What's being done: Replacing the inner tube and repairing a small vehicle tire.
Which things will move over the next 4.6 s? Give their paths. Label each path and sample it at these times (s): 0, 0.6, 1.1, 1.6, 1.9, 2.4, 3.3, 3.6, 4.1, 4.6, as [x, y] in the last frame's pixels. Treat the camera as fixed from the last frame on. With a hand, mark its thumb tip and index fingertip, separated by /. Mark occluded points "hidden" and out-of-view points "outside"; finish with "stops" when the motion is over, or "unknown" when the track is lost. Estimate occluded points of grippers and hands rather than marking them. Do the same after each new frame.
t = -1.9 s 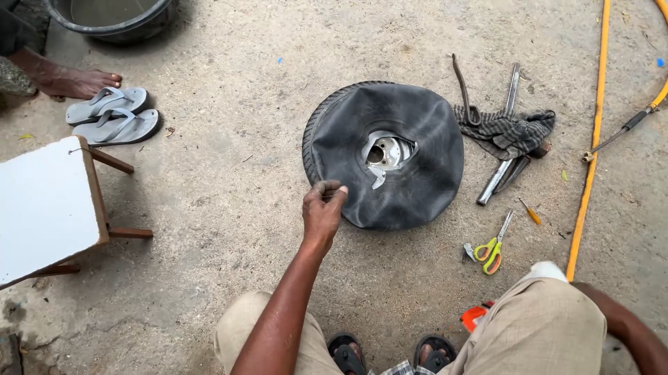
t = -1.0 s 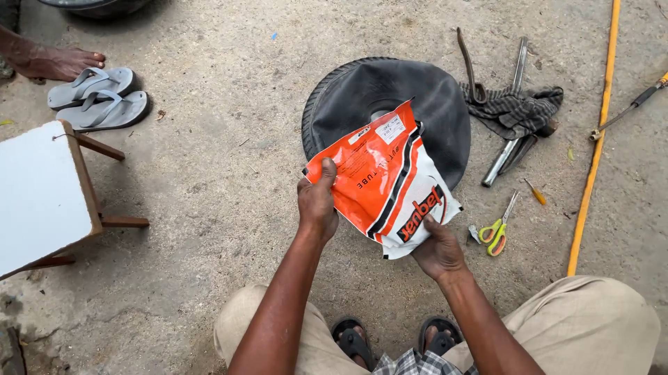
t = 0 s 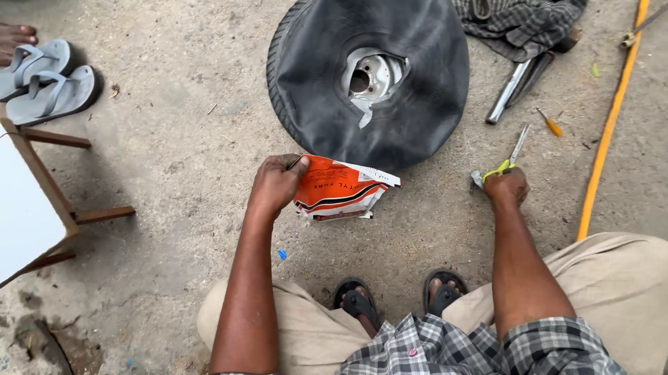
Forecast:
orange and white plastic tube packet: [342, 190] [349, 195] [380, 100] [347, 115] [348, 117] [347, 119] [353, 111] [356, 107] [367, 103] [371, 95]
yellow-green handled scissors: [508, 162] [509, 167] [534, 144] [402, 225] [388, 223] [354, 196] [318, 153] [321, 148] [318, 139] [317, 144]
narrow strip of plastic packaging: hidden hidden hidden hidden hidden hidden hidden hidden [320, 171] [287, 163]
left hand: [307, 161]/[307, 166] [326, 170]/[325, 179] [307, 67]/[327, 86] [323, 157]/[324, 157] [335, 166]/[326, 156] [340, 170]/[330, 153] [344, 184]/[339, 165] [346, 184]/[340, 168] [350, 188]/[344, 170] [327, 191]/[319, 169]
right hand: [492, 175]/[504, 173] [495, 185]/[520, 183] [528, 141]/[525, 135] [413, 233]/[407, 219] [404, 227]/[394, 219] [373, 196]/[371, 191] [336, 144]/[331, 141] [335, 138]/[329, 136] [329, 135]/[323, 127] [326, 137]/[325, 132]

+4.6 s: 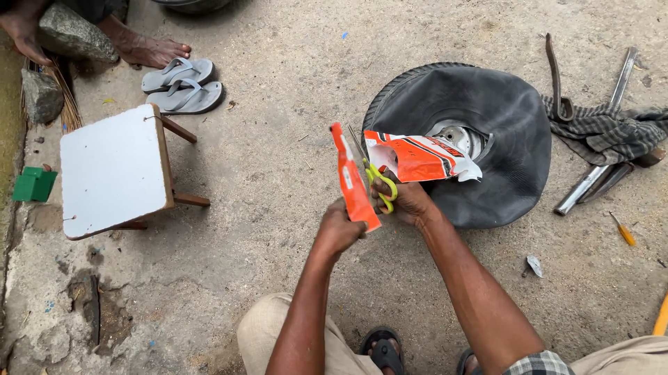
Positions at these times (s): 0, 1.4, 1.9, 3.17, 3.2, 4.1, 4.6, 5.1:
orange and white plastic tube packet: [423, 157] [443, 176] [464, 192] [490, 214] [496, 214] [324, 157] [285, 164] [285, 164]
yellow-green handled scissors: [375, 177] [417, 313] stops
narrow strip of plastic packaging: [353, 180] [257, 225] stops
black inner tube with yellow lettering: hidden hidden [465, 196] hidden hidden [499, 189] [460, 191] [449, 191]
left hand: [365, 225]/[363, 206] [453, 204]/[460, 177] [451, 223]/[450, 193] [477, 231]/[469, 218] [467, 219]/[457, 208] [263, 165]/[267, 167] [437, 239]/[410, 158] [417, 238]/[406, 155]
right hand: [378, 179]/[376, 177] [484, 203]/[481, 188] [510, 206]/[518, 178] [509, 194]/[511, 186] [518, 190]/[516, 185] [523, 208]/[526, 168] [505, 196]/[487, 172] [468, 232]/[491, 164]

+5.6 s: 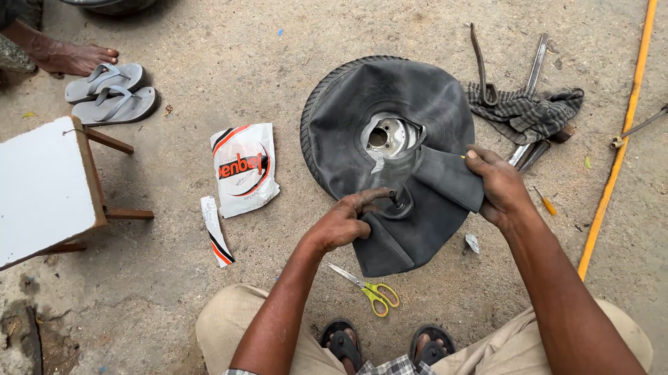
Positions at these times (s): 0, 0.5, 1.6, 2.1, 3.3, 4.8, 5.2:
black inner tube with yellow lettering: [415, 211] [409, 206] [381, 263] [357, 294] [367, 290] [373, 288] [375, 290]
left hand: [362, 236]/[390, 195] [377, 238]/[371, 198] [380, 261]/[377, 251] [365, 287]/[364, 271] [367, 287]/[366, 267] [374, 289]/[369, 267] [375, 290]/[372, 270]
right hand: [471, 154]/[465, 149] [461, 163]/[443, 160] [380, 224]/[383, 221] [381, 276]/[391, 284] [394, 265]/[388, 265] [385, 269]/[396, 257] [391, 264]/[391, 259]

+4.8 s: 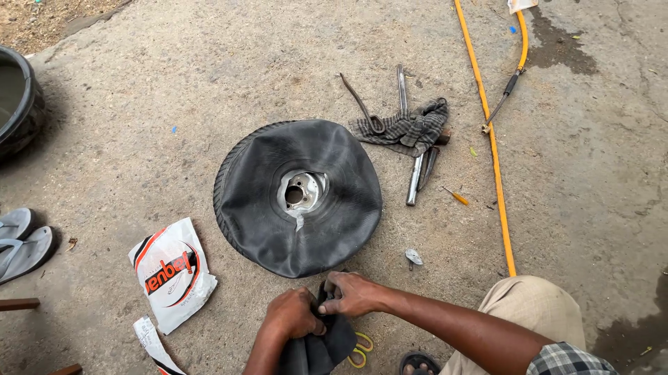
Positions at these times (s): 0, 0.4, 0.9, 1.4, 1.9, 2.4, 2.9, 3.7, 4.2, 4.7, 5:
black inner tube with yellow lettering: [322, 335] [323, 336] [321, 331] [313, 332] [366, 317] [340, 322] [288, 145] [296, 184] [302, 185] [315, 175] [324, 182]
left hand: [322, 335]/[312, 316] [323, 336]/[316, 317] [320, 333]/[313, 316] [315, 312]/[313, 305] [338, 320]/[333, 273] [294, 281]/[298, 285] [191, 126]/[196, 123] [238, 241]/[235, 223] [254, 210]/[226, 207] [259, 176]/[251, 177] [269, 195]/[254, 186]
right hand: [325, 311]/[333, 295] [327, 304]/[328, 299] [401, 242]/[394, 236] [358, 355]/[317, 286] [362, 281]/[359, 270] [403, 294]/[410, 287] [369, 94]/[358, 93] [340, 231]/[318, 229] [324, 249]/[325, 236] [325, 245]/[325, 210] [328, 247]/[325, 213]

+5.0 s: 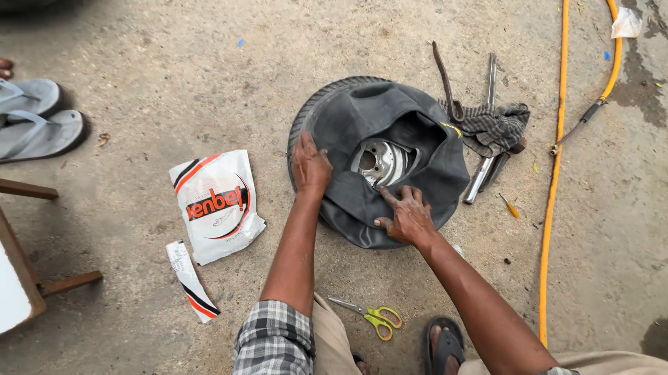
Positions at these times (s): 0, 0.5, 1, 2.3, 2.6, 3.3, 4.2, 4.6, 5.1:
black inner tube with yellow lettering: [390, 156] [376, 168] [370, 172] [374, 160] [378, 147] [368, 148] [372, 147] [382, 155] [386, 161]
left hand: [323, 150]/[310, 136] [329, 199]/[310, 177] [322, 209]/[301, 184] [320, 195]/[306, 175] [321, 178]/[320, 176] [335, 208]/[333, 197] [346, 197]/[355, 190] [342, 195]/[352, 181] [351, 191]/[357, 186]
right hand: [374, 226]/[379, 189] [360, 234]/[368, 198] [357, 238]/[359, 207] [359, 200]/[355, 193] [384, 152]/[368, 148] [355, 156]/[342, 139] [345, 177]/[352, 159] [377, 200]/[362, 200] [368, 211]/[363, 213]

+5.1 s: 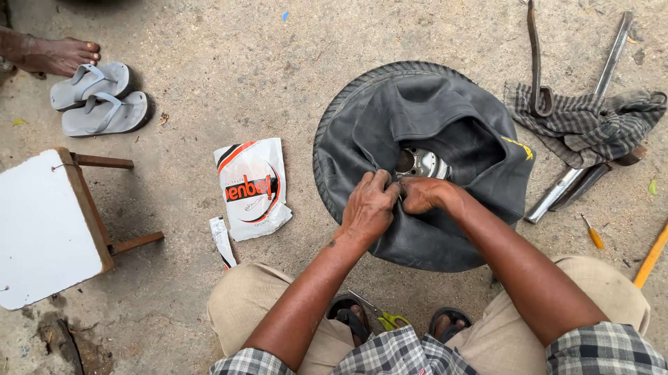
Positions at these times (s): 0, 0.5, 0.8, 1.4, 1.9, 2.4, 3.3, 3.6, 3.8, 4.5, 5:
black inner tube with yellow lettering: [440, 156] [436, 156] [442, 156] [442, 162] [441, 160] [451, 166] [459, 183] [458, 176] [455, 179] [434, 204] [453, 202]
left hand: [385, 193]/[394, 187] [387, 199]/[391, 193] [388, 197]/[391, 191] [365, 201]/[364, 190] [366, 179]/[349, 153] [360, 163]/[359, 159] [384, 144]/[381, 144] [378, 149]/[377, 146] [373, 148]/[371, 142] [383, 137]/[378, 137] [381, 152]/[376, 150]
right hand: [411, 206]/[406, 206] [404, 200]/[393, 196] [379, 159]/[383, 148] [383, 167]/[380, 174] [380, 176]/[378, 181] [375, 184]/[372, 186] [390, 178]/[395, 155] [382, 168]/[383, 145] [389, 177]/[380, 164] [395, 170]/[406, 159] [397, 151]/[418, 149]

